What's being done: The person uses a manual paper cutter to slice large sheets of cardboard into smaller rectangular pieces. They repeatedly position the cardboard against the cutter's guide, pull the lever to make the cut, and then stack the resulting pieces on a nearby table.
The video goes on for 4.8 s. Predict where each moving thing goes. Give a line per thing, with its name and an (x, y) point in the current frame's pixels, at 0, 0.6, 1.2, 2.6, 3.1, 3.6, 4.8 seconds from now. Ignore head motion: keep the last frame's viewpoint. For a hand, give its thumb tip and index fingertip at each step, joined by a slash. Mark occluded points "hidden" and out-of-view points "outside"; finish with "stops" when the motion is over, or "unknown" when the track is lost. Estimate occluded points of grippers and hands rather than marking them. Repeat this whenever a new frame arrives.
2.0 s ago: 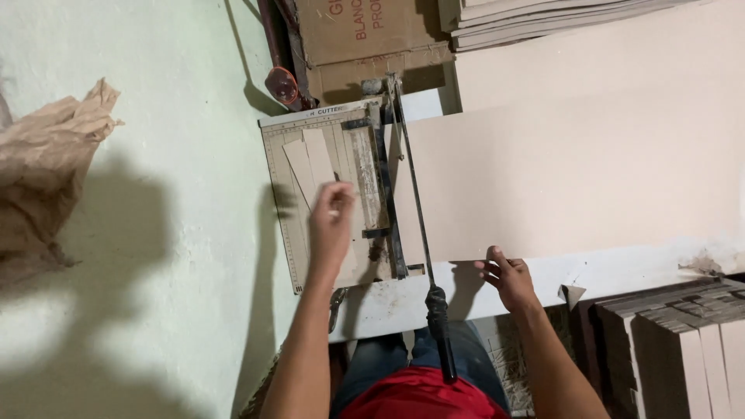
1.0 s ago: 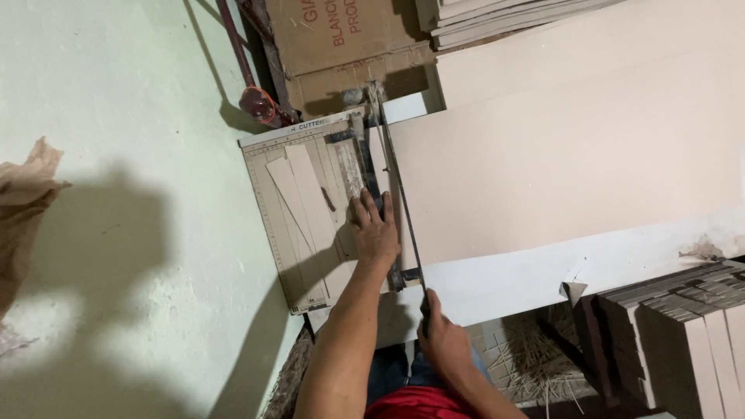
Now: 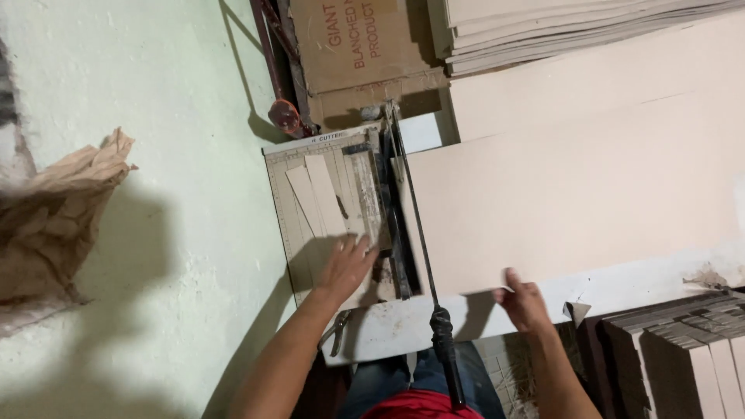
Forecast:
large beige cardboard sheet: (570, 196) (557, 179) stops
paper cutter lever with black handle: (435, 300) (435, 300) (433, 295) (437, 302) (432, 293) (432, 298) (430, 285)
narrow cardboard strip: hidden hidden hidden hidden (404, 202) (350, 220) (328, 217)
left hand: (365, 267)/(373, 254) (408, 265)/(399, 211) (407, 261)/(404, 209) (410, 263)/(390, 211) (411, 263)/(402, 209) (382, 284)/(381, 285) (406, 260)/(400, 211)
right hand: (504, 271)/(500, 281) (441, 306)/(450, 285) (426, 345)/(451, 297) (436, 315)/(449, 287) (423, 338)/(442, 296) (510, 253)/(505, 263) (427, 325)/(438, 293)

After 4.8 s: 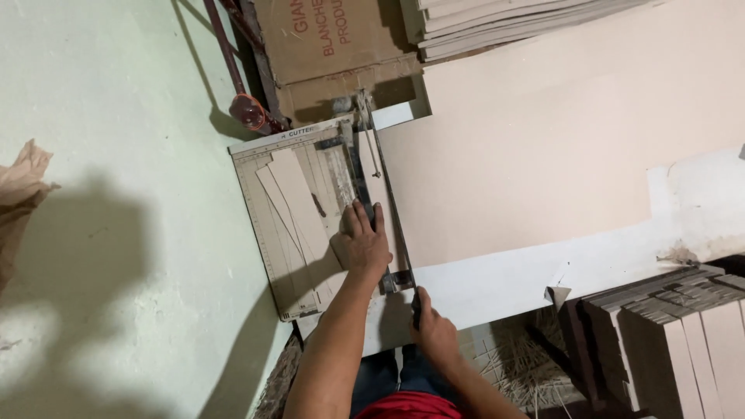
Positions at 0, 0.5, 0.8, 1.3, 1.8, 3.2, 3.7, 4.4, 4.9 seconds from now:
large beige cardboard sheet: (514, 172) (514, 172) (514, 172) (518, 190) (507, 172) (507, 172) (491, 187) (495, 182) (495, 182)
paper cutter lever with black handle: (413, 279) (413, 280) (419, 295) (419, 295) (419, 295) (419, 295) (419, 295) (413, 285) (418, 296)
narrow cardboard strip: (380, 198) (380, 198) (382, 204) (304, 216) (307, 217) (307, 217) hidden hidden hidden
narrow cardboard strip: hidden hidden hidden hidden hidden (365, 218) (306, 216) stops
left hand: (387, 256)/(378, 205) (388, 256)/(377, 204) (395, 271)/(400, 270) (346, 272)/(354, 261) (391, 258)/(375, 212) (388, 292)/(388, 296) (381, 256)/(378, 224) (384, 254)/(376, 203) (390, 266)/(391, 275)
right hand: (412, 320)/(421, 287) (411, 328)/(423, 287) (447, 302)/(441, 285) (501, 255)/(505, 266) (450, 260)/(450, 273) (485, 251)/(497, 254) (466, 255)/(457, 268) (414, 328)/(424, 290) (442, 306)/(438, 291)

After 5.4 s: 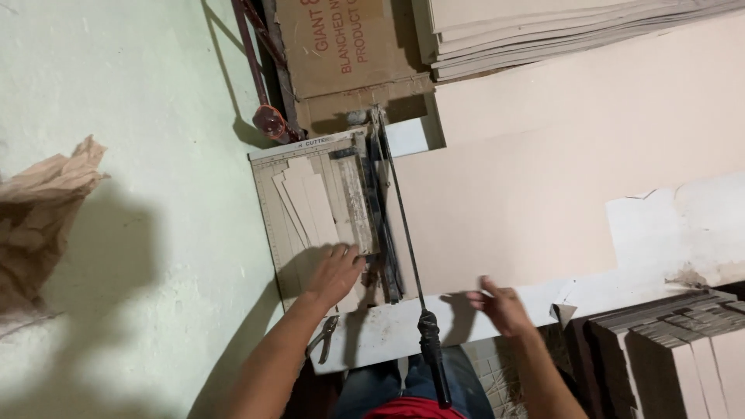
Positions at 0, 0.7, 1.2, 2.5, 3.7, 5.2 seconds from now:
large beige cardboard sheet: (501, 212) (493, 195) (493, 195) (595, 229) (488, 198) (491, 201)
narrow cardboard strip: hidden hidden (389, 207) (319, 216) stops
left hand: (356, 269)/(360, 262) (396, 263)/(379, 227) (390, 256)/(406, 237) (331, 223)/(309, 202) (382, 243)/(365, 208) (399, 264)/(388, 210)
right hand: (484, 274)/(480, 287) (399, 354)/(426, 301) (416, 345)/(439, 300) (625, 148)/(621, 112) (457, 270)/(451, 280) (420, 340)/(434, 302)

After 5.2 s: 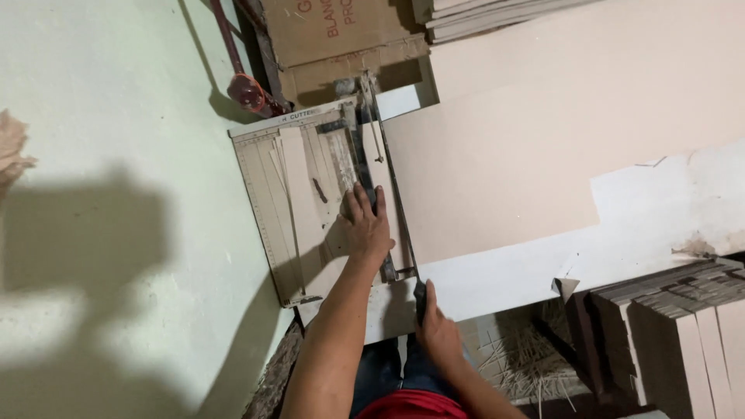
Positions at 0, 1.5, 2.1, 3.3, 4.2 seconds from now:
large beige cardboard sheet: (489, 175) (499, 188) (475, 166) (475, 166) (467, 195)
narrow cardboard strip: (385, 192) (301, 208) (297, 207) (297, 207) hidden
narrow cardboard strip: hidden hidden hidden (379, 209) (298, 204)
left hand: (392, 245)/(379, 188) (326, 256)/(337, 247) (391, 243)/(373, 187) (395, 279)/(393, 287) (361, 242)/(359, 219)
right hand: (417, 321)/(431, 283) (490, 253)/(489, 269) (436, 282)/(442, 266) (408, 290)/(408, 264) (464, 254)/(464, 266)

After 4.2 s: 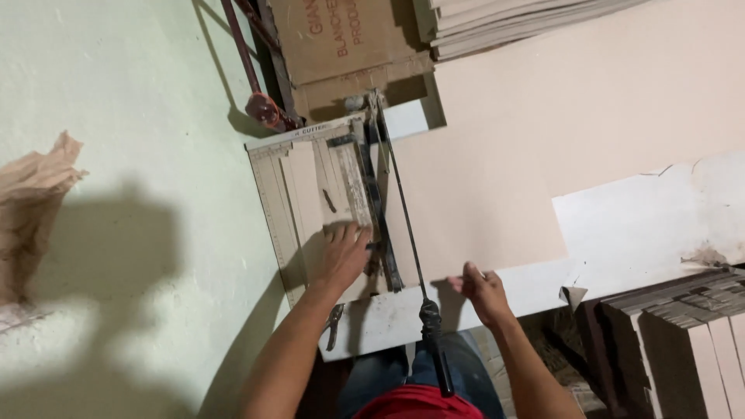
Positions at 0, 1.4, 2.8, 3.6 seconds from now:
large beige cardboard sheet: (471, 204) (466, 184) (466, 184) (464, 192)
paper cutter lever with black handle: (424, 293) (424, 293) (421, 276) (425, 291)
narrow cardboard strip: hidden (385, 209) (311, 209) hidden
narrow cardboard strip: hidden hidden (392, 197) (309, 210)
left hand: (369, 249)/(368, 228) (407, 271)/(402, 277) (401, 255)/(387, 199) (334, 272)/(337, 270)
right hand: (471, 262)/(471, 273) (465, 283)/(460, 281) (428, 322)/(431, 282) (492, 254)/(489, 261)

